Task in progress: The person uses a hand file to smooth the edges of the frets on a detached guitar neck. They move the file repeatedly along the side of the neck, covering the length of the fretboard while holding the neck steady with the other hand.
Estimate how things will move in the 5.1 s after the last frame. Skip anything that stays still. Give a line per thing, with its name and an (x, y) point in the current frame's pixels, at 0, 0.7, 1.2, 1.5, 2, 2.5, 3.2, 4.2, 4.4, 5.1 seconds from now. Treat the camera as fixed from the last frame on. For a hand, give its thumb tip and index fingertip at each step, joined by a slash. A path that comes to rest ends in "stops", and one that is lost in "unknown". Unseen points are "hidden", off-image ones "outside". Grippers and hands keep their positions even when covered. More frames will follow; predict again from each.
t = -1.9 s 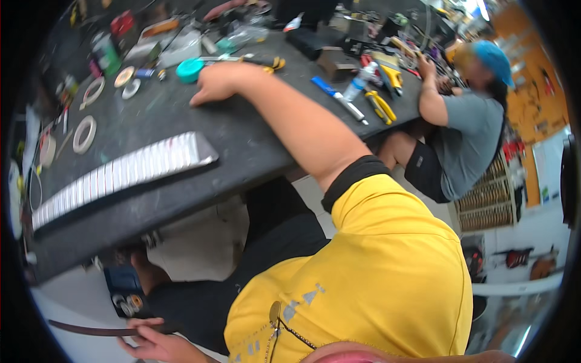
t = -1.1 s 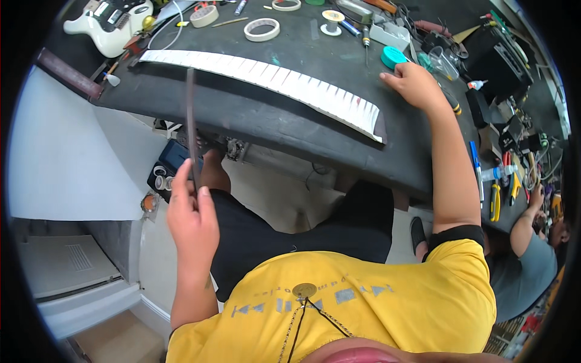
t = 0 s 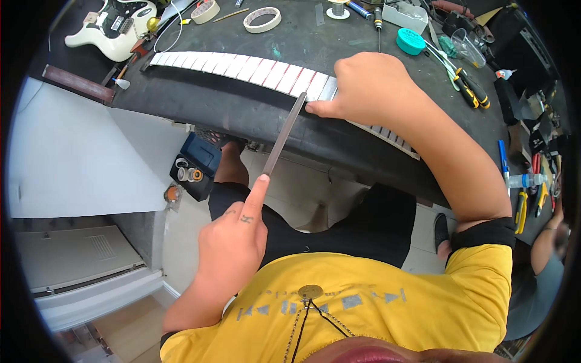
long metal hand file: (280, 145) (296, 96) (290, 111) (298, 97) (308, 85) (311, 78) (282, 146) (299, 106) (288, 127) (312, 76)
left hand: (255, 220)/(263, 175) (265, 152)/(279, 114) (260, 183)/(272, 139) (265, 156)/(280, 118) (281, 136)/(292, 102) (289, 112)/(301, 83) (259, 213)/(262, 171) (272, 157)/(281, 122) (262, 191)/(271, 150) (295, 103)/(302, 78)
right hand: (321, 108)/(354, 93) (334, 116)/(358, 102) (329, 118)/(362, 107) (334, 114)/(364, 106) (336, 115)/(366, 97) (334, 114)/(365, 94) (334, 114)/(366, 106) stops

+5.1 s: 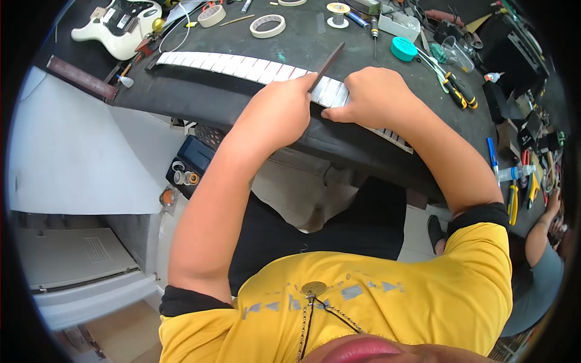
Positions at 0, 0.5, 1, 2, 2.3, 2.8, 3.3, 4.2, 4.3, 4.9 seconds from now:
long metal hand file: (318, 79) (278, 137) (318, 80) (319, 80) (294, 117) (291, 123) (288, 129) (305, 112) (287, 143) (281, 163)
left hand: (302, 102)/(309, 80) (251, 202)/(255, 167) (301, 110)/(307, 87) (291, 124)/(305, 93) (266, 167)/(279, 133) (262, 177)/(275, 142) (263, 182)/(274, 146) (283, 159)/(293, 127) (265, 196)/(274, 158) (256, 219)/(263, 186)

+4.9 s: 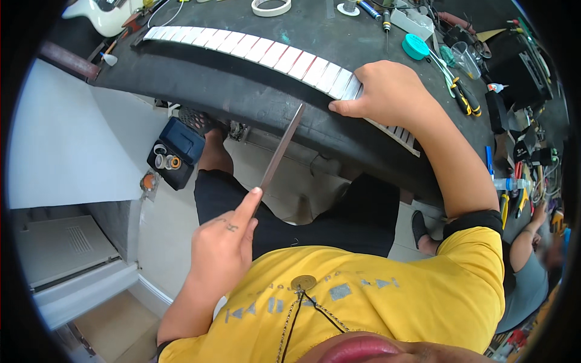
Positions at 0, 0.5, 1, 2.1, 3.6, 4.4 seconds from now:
long metal hand file: (278, 157) (324, 71) (316, 82) (289, 125) (293, 54) (295, 86)
left hand: (249, 218)/(258, 183) (304, 108)/(314, 79) (290, 129)/(303, 97) (261, 183)/(276, 142) (266, 98)/(279, 66) (263, 138)/(277, 103)
right hand: (337, 109)/(368, 96) (337, 108)/(367, 95) (337, 109)/(367, 98) (337, 108)/(368, 102) (335, 108)/(367, 102) (338, 107)/(371, 107)

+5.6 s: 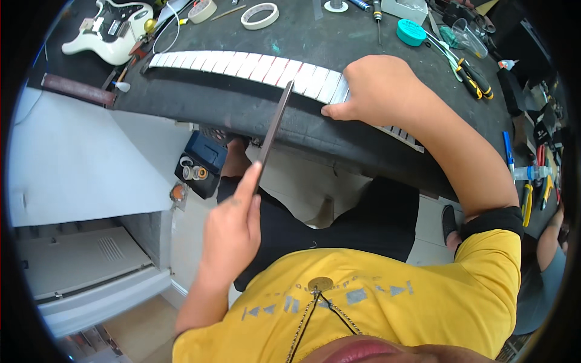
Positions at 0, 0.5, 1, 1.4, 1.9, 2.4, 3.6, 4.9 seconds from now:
long metal hand file: (271, 135) (271, 136) (272, 131) (300, 74) (298, 69) (296, 67) (285, 101) (255, 137)
left hand: (254, 193)/(258, 156) (249, 191)/(254, 154) (253, 175)/(261, 140) (273, 113)/(281, 83) (276, 105)/(283, 75) (275, 101)/(283, 70) (263, 147)/(272, 114) (234, 214)/(236, 178)

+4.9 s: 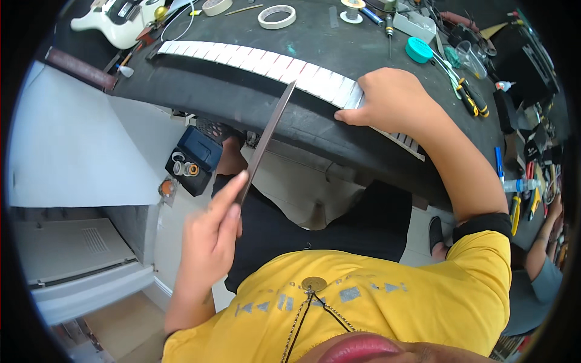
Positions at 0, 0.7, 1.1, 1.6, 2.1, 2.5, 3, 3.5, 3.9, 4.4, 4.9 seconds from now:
long metal hand file: (267, 136) (318, 84) (314, 83) (313, 87) (302, 103) (285, 138) (286, 133) (293, 125) (316, 82) (285, 139) (297, 124)
left hand: (239, 212)/(245, 175) (296, 113)/(302, 88) (297, 108)/(305, 82) (289, 123)/(299, 95) (276, 147)/(289, 115) (260, 191)/(268, 151) (259, 180)/(271, 145) (267, 169)/(277, 135) (298, 113)/(304, 85) (258, 196)/(263, 159) (277, 169)/(283, 136)

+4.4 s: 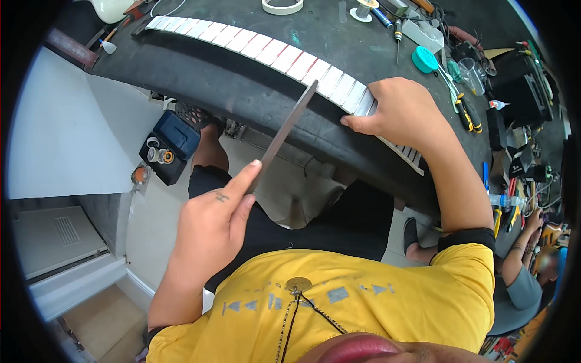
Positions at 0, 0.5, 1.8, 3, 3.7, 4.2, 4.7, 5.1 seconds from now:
long metal hand file: (281, 135) (297, 120) (300, 109) (323, 73) (293, 132) (327, 78) (330, 69) (319, 80)
guitar neck with white tape: (310, 70) (313, 70) (309, 69) (309, 67) (323, 77) stops
left hand: (247, 197)/(256, 157) (269, 168)/(280, 132) (266, 164)/(282, 126) (292, 113)/(303, 83) (249, 208)/(265, 165) (288, 121)/(306, 87) (298, 105)/(309, 77) (288, 123)/(302, 90)
right hand: (350, 122)/(380, 108) (351, 121)/(379, 107) (350, 121)/(380, 106) (349, 119)/(377, 107) (349, 119)/(384, 103) (342, 114)/(379, 111) (339, 111)/(377, 111) (338, 111)/(378, 111)

